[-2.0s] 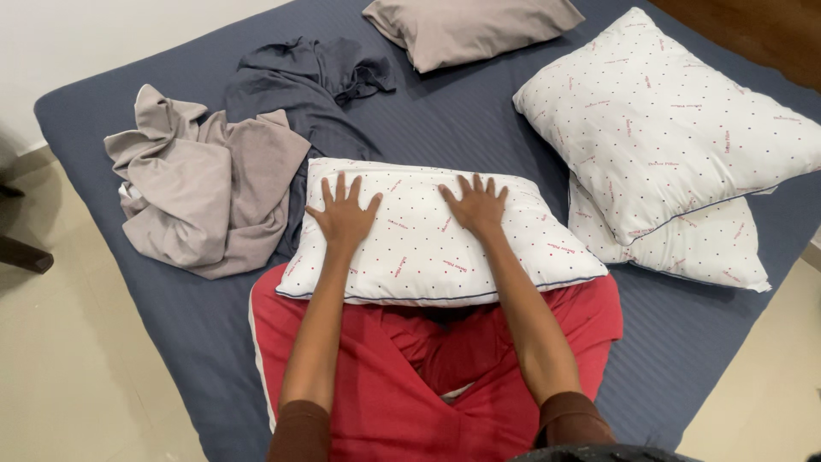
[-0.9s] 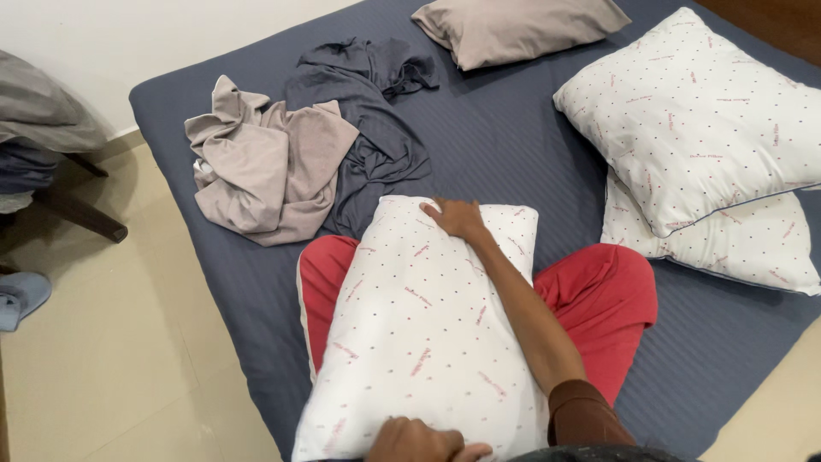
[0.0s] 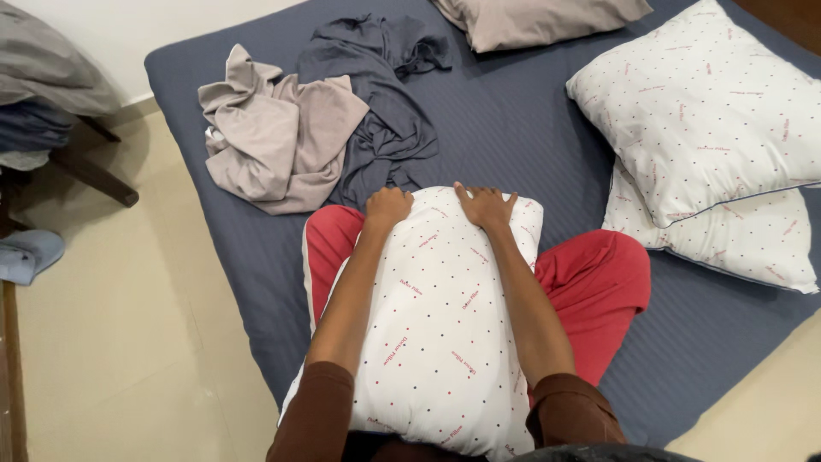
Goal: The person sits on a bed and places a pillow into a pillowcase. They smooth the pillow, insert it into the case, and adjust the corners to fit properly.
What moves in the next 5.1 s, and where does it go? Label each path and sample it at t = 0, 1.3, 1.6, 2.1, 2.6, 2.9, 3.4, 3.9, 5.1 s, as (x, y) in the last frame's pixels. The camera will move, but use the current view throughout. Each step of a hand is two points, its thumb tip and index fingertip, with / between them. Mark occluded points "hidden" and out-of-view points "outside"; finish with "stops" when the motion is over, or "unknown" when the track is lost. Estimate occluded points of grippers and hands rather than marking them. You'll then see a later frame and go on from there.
white dotted pillow: (434, 321) (433, 296) stops
taupe zippered pillowcase: (323, 135) (344, 105) (392, 134) (515, 136) (519, 140) (501, 162) (489, 157) (468, 150) (523, 33)
light grey crumpled pillowcase: (250, 135) (250, 135) (300, 120) (256, 144) stops
left hand: (408, 192)/(396, 198) (379, 121)/(376, 112) (432, 179)/(431, 168) (326, 146)/(308, 139) (448, 140)/(431, 154) (453, 133)/(450, 141) (445, 131)/(453, 125) (437, 113)/(436, 120) outside
right hand: (457, 187)/(470, 189) (442, 174)/(442, 192) (446, 171)/(444, 174) (593, 147)/(601, 152) (483, 161)/(493, 151) (483, 195)/(481, 183) (470, 160)/(475, 169) (464, 190)/(474, 184) outside

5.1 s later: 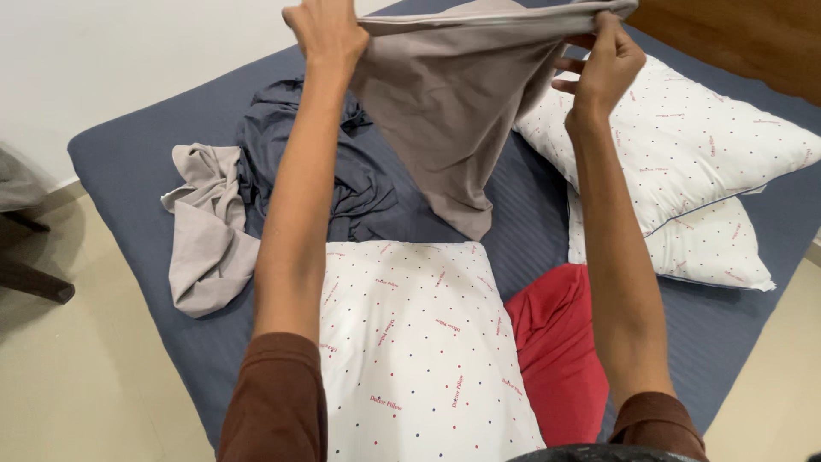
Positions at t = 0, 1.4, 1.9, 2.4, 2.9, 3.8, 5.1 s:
white dotted pillow: (417, 353) (417, 353) (405, 361) (405, 363) (409, 376) (394, 368) (390, 358)
taupe zippered pillowcase: (459, 96) (412, 184) (409, 173) (407, 175) (413, 171) (422, 185) (416, 183)
left hand: (344, 25)/(340, 11) (345, 245)/(349, 238) (456, 230)/(458, 228) (444, 237)/(456, 232) (422, 239)/(432, 231) (331, 225)/(339, 215) (410, 237)/(421, 216)
right hand: (599, 22)/(579, 35) (473, 245)/(484, 227) (456, 276)/(459, 257) (440, 244)/(478, 224) (471, 249)/(471, 245) (303, 302)/(326, 249) (478, 254)/(479, 250)

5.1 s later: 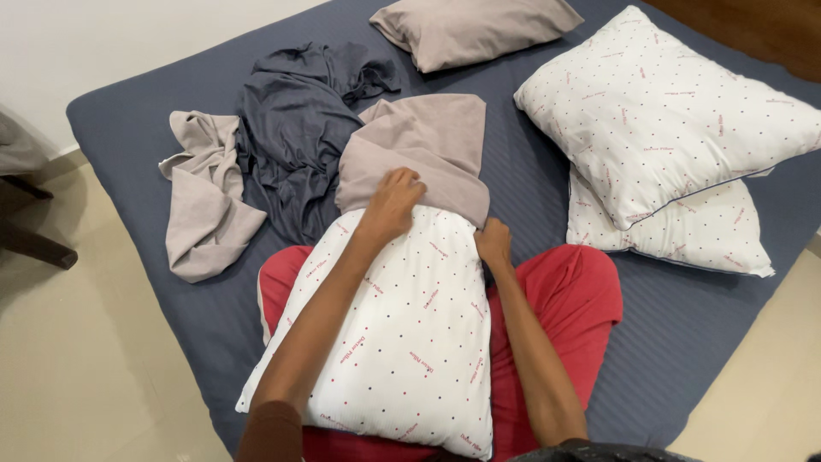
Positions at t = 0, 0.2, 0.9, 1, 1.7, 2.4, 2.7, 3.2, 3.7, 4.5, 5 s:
white dotted pillow: (391, 321) (395, 311) (418, 266) (418, 266) (417, 263) (422, 269) (413, 261) (420, 251) (409, 221) (391, 210) (387, 240)
taupe zippered pillowcase: (421, 154) (417, 153) (433, 136) (434, 134) (433, 153) (436, 160) (435, 154) (441, 146) (410, 77) (384, 110) (379, 129)
left hand: (413, 206)/(425, 184) (455, 226)/(449, 194) (481, 158)/(485, 151) (481, 168)/(492, 158) (347, 203)/(334, 187) (397, 209)/(404, 195) (474, 239)/(474, 211) (463, 169)/(463, 176) (337, 184)/(337, 183) (311, 164)/(304, 157) (324, 213)/(324, 208)
right hand: (480, 228)/(482, 224) (479, 219)/(474, 206) (484, 214)/(477, 188) (484, 222)/(475, 201) (370, 202)/(371, 169) (502, 229)/(509, 224) (490, 233)/(493, 232) (500, 238)/(494, 224) (470, 191)/(482, 171) (327, 178)/(324, 157) (348, 172)/(342, 165)

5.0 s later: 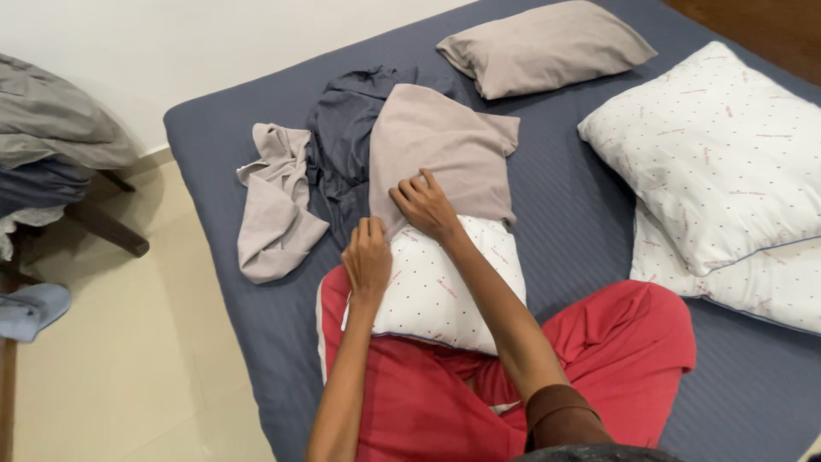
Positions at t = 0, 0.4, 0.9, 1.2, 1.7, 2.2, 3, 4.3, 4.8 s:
white dotted pillow: (439, 267) (448, 276) (425, 266) (415, 264) (439, 245) (471, 260) (476, 266) (460, 268) (456, 234)
taupe zippered pillowcase: (440, 157) (444, 168) (441, 163) (435, 165) (448, 154) (470, 158) (462, 166) (462, 173) (464, 162)
left hand: (379, 234)/(380, 230) (388, 255)/(396, 237) (496, 265)/(492, 228) (483, 247)/(489, 245) (497, 200)/(499, 203) (498, 213)/(503, 206) (386, 236)/(374, 223) (514, 264)/(539, 229) (525, 196)/(534, 183)
right hand: (404, 196)/(399, 188) (517, 252)/(529, 249) (505, 252)/(501, 247) (499, 254)/(499, 248) (517, 251)/(521, 239) (548, 269)/(537, 253) (418, 245)/(407, 207) (531, 268)/(541, 247) (537, 272)/(556, 243)

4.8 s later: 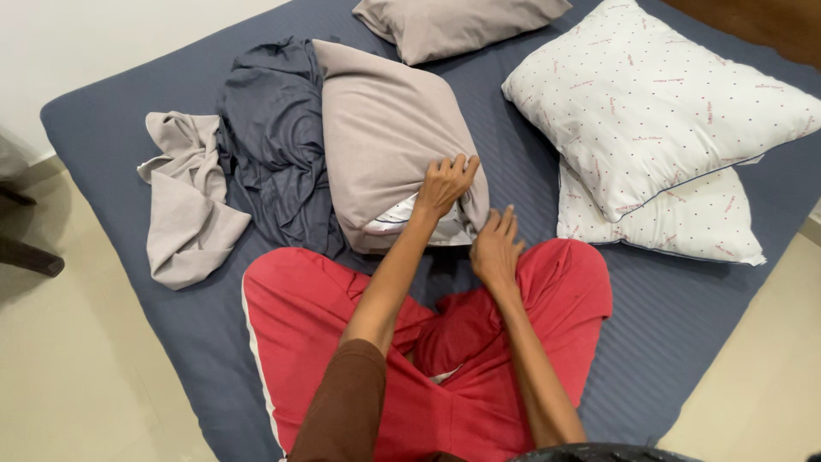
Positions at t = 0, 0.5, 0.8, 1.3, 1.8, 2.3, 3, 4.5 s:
taupe zippered pillowcase: (398, 141) (394, 152) (377, 165) (385, 165) (382, 192) (385, 240) (389, 238) (401, 239)
left hand: (460, 172)/(467, 158) (323, 229)/(324, 218) (314, 270)/(314, 258) (326, 275)/(332, 260) (258, 275)/(258, 267) (359, 359)/(364, 336) (497, 340)/(489, 337) (428, 338)/(416, 344)
right hand: (480, 246)/(496, 216) (373, 218)/(356, 195) (382, 237)/(364, 192) (473, 265)/(488, 247) (506, 257)/(506, 235) (501, 351)/(492, 317) (520, 339)/(514, 315) (548, 326)/(544, 314)

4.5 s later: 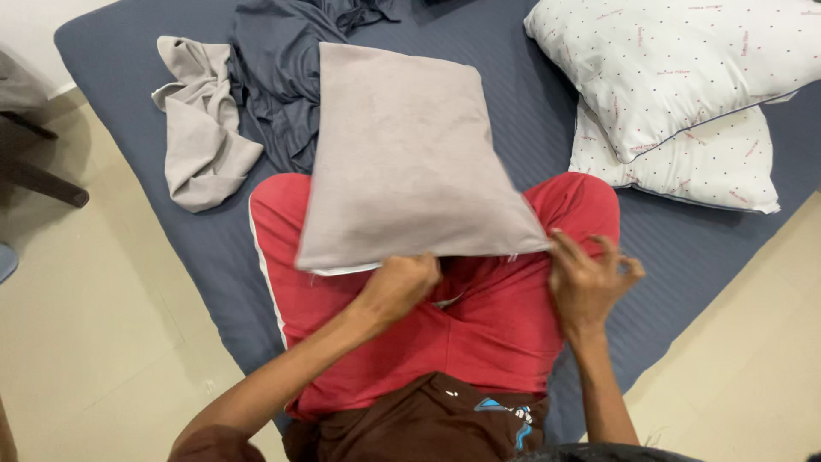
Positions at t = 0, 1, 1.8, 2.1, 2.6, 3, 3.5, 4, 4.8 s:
taupe zippered pillowcase: (410, 164) (417, 180) (422, 180) (413, 213) (427, 177) (429, 175) (425, 159) (423, 164) (423, 167)
left hand: (435, 260)/(424, 267) (518, 268)/(507, 274) (372, 307)/(363, 313) (311, 303)/(294, 337) (380, 135)/(347, 121) (376, 70)/(368, 37) (406, 48)/(399, 29) (410, 81)/(403, 68) (408, 83)/(398, 72)
right hand: (552, 250)/(549, 239) (543, 262)/(538, 250) (569, 258)/(568, 252) (540, 274)/(548, 273) (471, 121)/(489, 111) (438, 59)/(459, 34) (419, 94)/(428, 74) (422, 91)/(428, 77) (428, 90)/(438, 75)

